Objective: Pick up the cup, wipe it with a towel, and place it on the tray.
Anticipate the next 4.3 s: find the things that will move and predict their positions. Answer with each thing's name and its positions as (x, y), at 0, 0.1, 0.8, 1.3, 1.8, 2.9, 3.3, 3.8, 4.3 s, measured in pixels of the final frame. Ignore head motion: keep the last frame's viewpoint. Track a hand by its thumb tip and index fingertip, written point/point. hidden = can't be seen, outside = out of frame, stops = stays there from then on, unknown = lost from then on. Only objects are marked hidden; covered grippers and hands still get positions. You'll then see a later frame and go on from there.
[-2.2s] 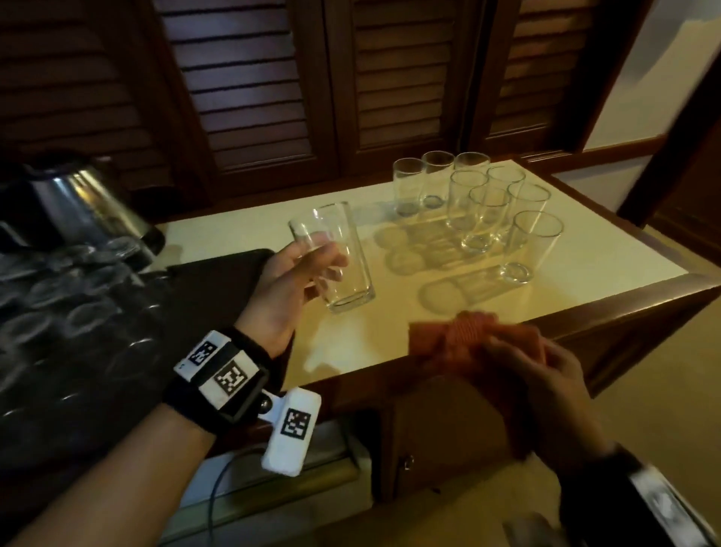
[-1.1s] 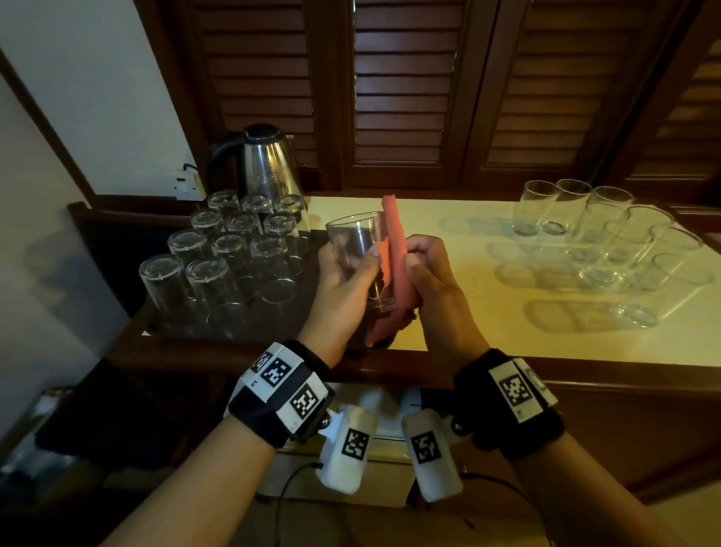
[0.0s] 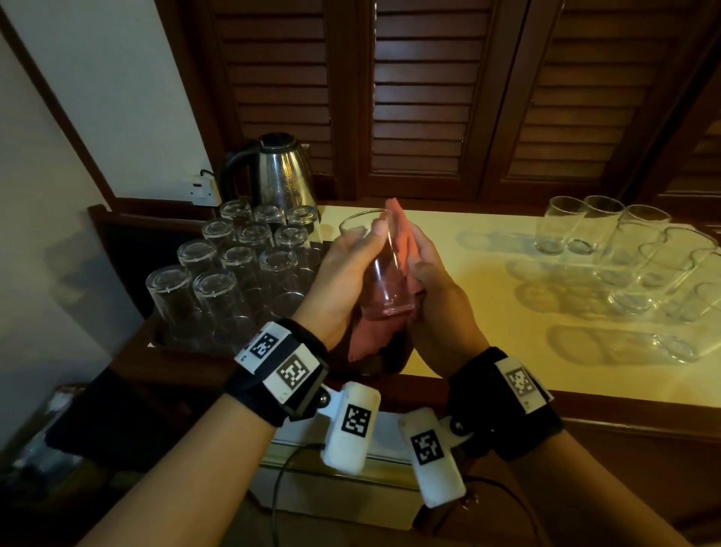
clear drinking glass: (377, 264) (384, 258) (402, 242) (412, 250) (416, 227) (403, 254) (422, 247) (398, 255) (405, 247)
pink towel: (390, 288) (389, 282) (410, 258) (415, 266) (422, 252) (421, 273) (434, 271) (417, 273) (415, 273)
left hand: (383, 228)/(381, 232) (378, 225)/(394, 234) (386, 207)/(389, 216) (399, 214)/(406, 228) (406, 198)/(413, 205) (415, 229)/(367, 205) (426, 222)/(396, 217) (424, 220)/(383, 210) (427, 205)/(409, 213)
right hand: (405, 256)/(393, 214) (409, 249)/(391, 211) (424, 222)/(413, 184) (436, 229)/(424, 199) (440, 211)/(426, 176) (427, 236)/(423, 185) (445, 231)/(430, 189) (425, 238)/(422, 189) (429, 233)/(417, 191)

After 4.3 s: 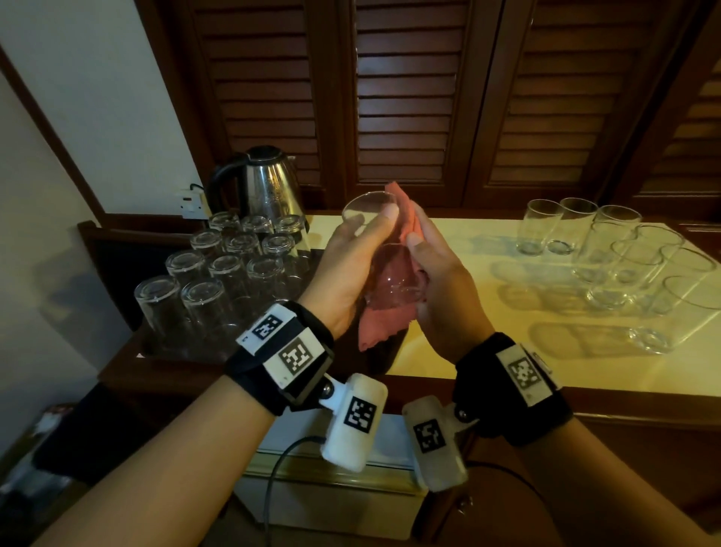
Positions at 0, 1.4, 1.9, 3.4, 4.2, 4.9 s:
clear drinking glass: (383, 248) (394, 246) (400, 252) (373, 261) (356, 297) (338, 292)
pink towel: (393, 273) (404, 274) (412, 267) (390, 294) (382, 296) (382, 302)
left hand: (400, 207)/(387, 217) (389, 225)/(402, 235) (390, 217)/(374, 213) (397, 231)/(392, 241) (363, 315)/(326, 270) (353, 310)/(311, 270)
right hand: (404, 234)/(393, 195) (420, 235)/(404, 202) (422, 232)/(412, 190) (404, 256)/(390, 223) (391, 281)/(380, 246) (393, 274)/(375, 248)

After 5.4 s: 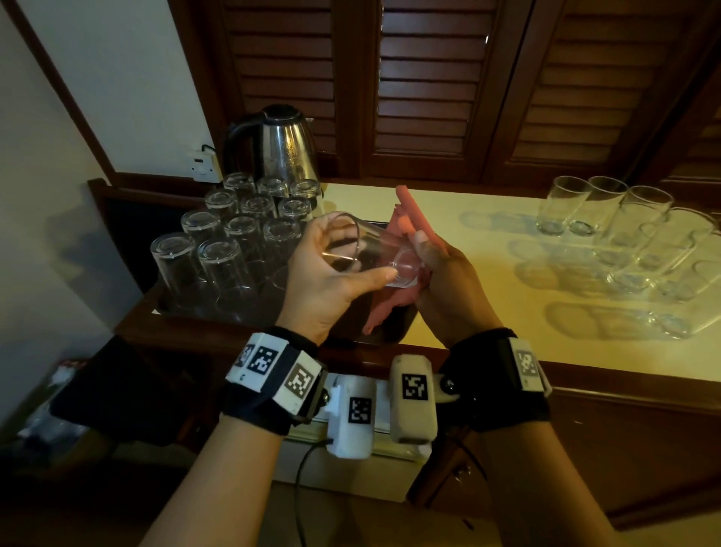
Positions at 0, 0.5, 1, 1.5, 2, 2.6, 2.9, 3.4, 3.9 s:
clear drinking glass: (371, 250) (391, 241) (389, 234) (341, 108) (353, 103) (360, 97) (343, 83) (333, 128) (385, 119)
pink towel: (406, 262) (408, 289) (456, 228) (387, 46) (406, 95) (413, 98) (374, 60) (349, 123) (394, 115)
left hand: (395, 272)/(347, 219) (409, 257)/(368, 210) (417, 226)/(409, 190) (403, 113)/(390, 71) (408, 117)/(408, 77) (416, 119)/(408, 78) (403, 92)/(403, 61) (381, 134)/(390, 110) (372, 129)/(394, 120)
right hand: (414, 232)/(405, 199) (424, 253)/(419, 224) (476, 210)/(459, 191) (400, 49)/(366, 16) (413, 67)/(388, 65) (411, 59)/(440, 43) (412, 49)/(395, 35) (372, 186)/(353, 118) (388, 148)/(402, 106)

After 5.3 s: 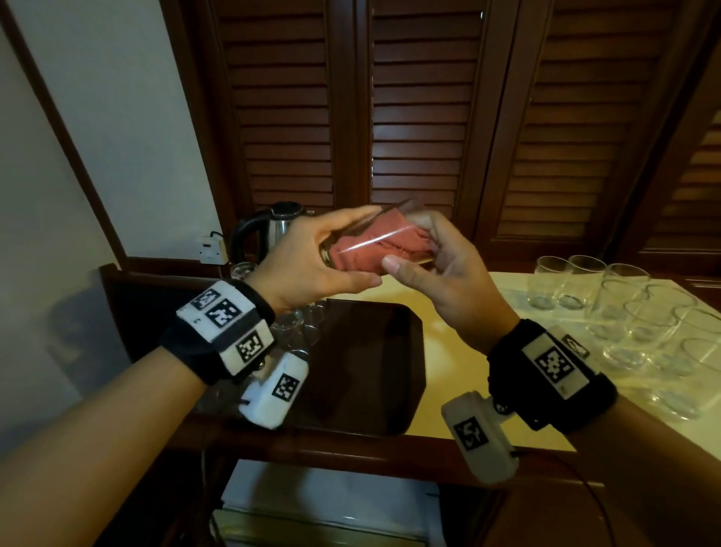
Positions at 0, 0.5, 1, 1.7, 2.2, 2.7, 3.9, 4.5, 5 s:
clear drinking glass: (381, 241) (382, 258) (382, 253) (380, 254) (379, 252) (381, 261) (363, 275) (357, 273) (372, 301)
pink towel: (382, 242) (382, 258) (382, 254) (381, 255) (380, 254) (381, 264) (363, 274) (357, 274) (383, 304)
left hand: (378, 285)/(376, 208) (378, 297)/(378, 214) (379, 286)/(366, 216) (383, 294)/(368, 215) (382, 289)/(369, 209) (377, 298)/(370, 215) (369, 303)/(355, 237) (353, 300)/(350, 238) (361, 305)/(364, 273)
right hand: (382, 262)/(387, 231) (381, 273)/(387, 244) (389, 272)/(390, 239) (391, 265)/(392, 244) (387, 263)/(394, 240) (391, 273)/(397, 259) (380, 282)/(377, 274) (376, 281)/(370, 273) (386, 305)/(391, 295)

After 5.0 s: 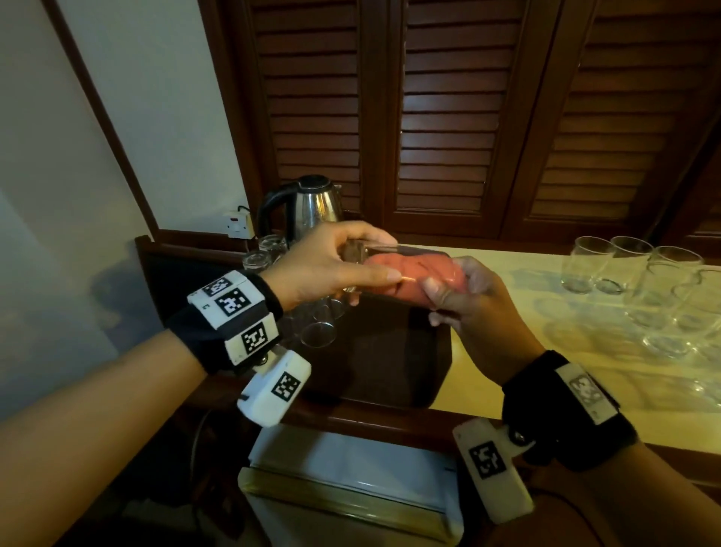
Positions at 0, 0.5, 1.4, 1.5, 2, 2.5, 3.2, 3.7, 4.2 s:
clear drinking glass: (403, 273) hidden hidden hidden (302, 341) stops

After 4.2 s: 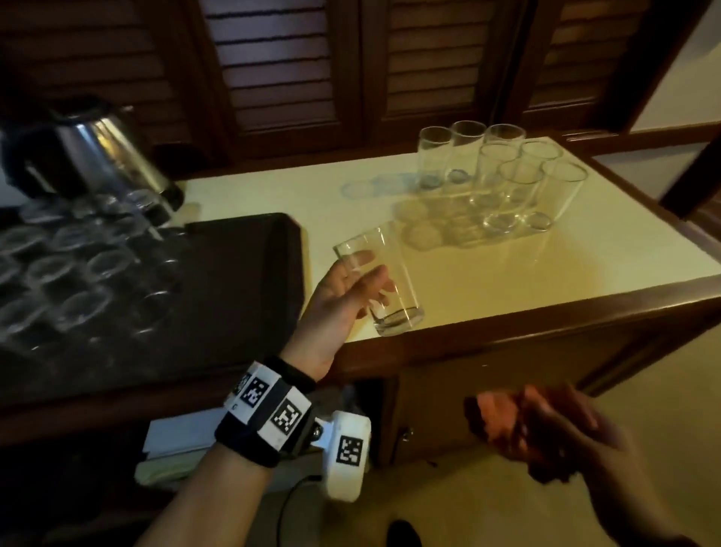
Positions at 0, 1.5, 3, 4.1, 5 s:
pink towel: hidden (242, 309) (255, 276) (273, 287) (268, 284)
clear drinking glass: hidden (209, 313) (232, 291) (243, 288) (237, 304)

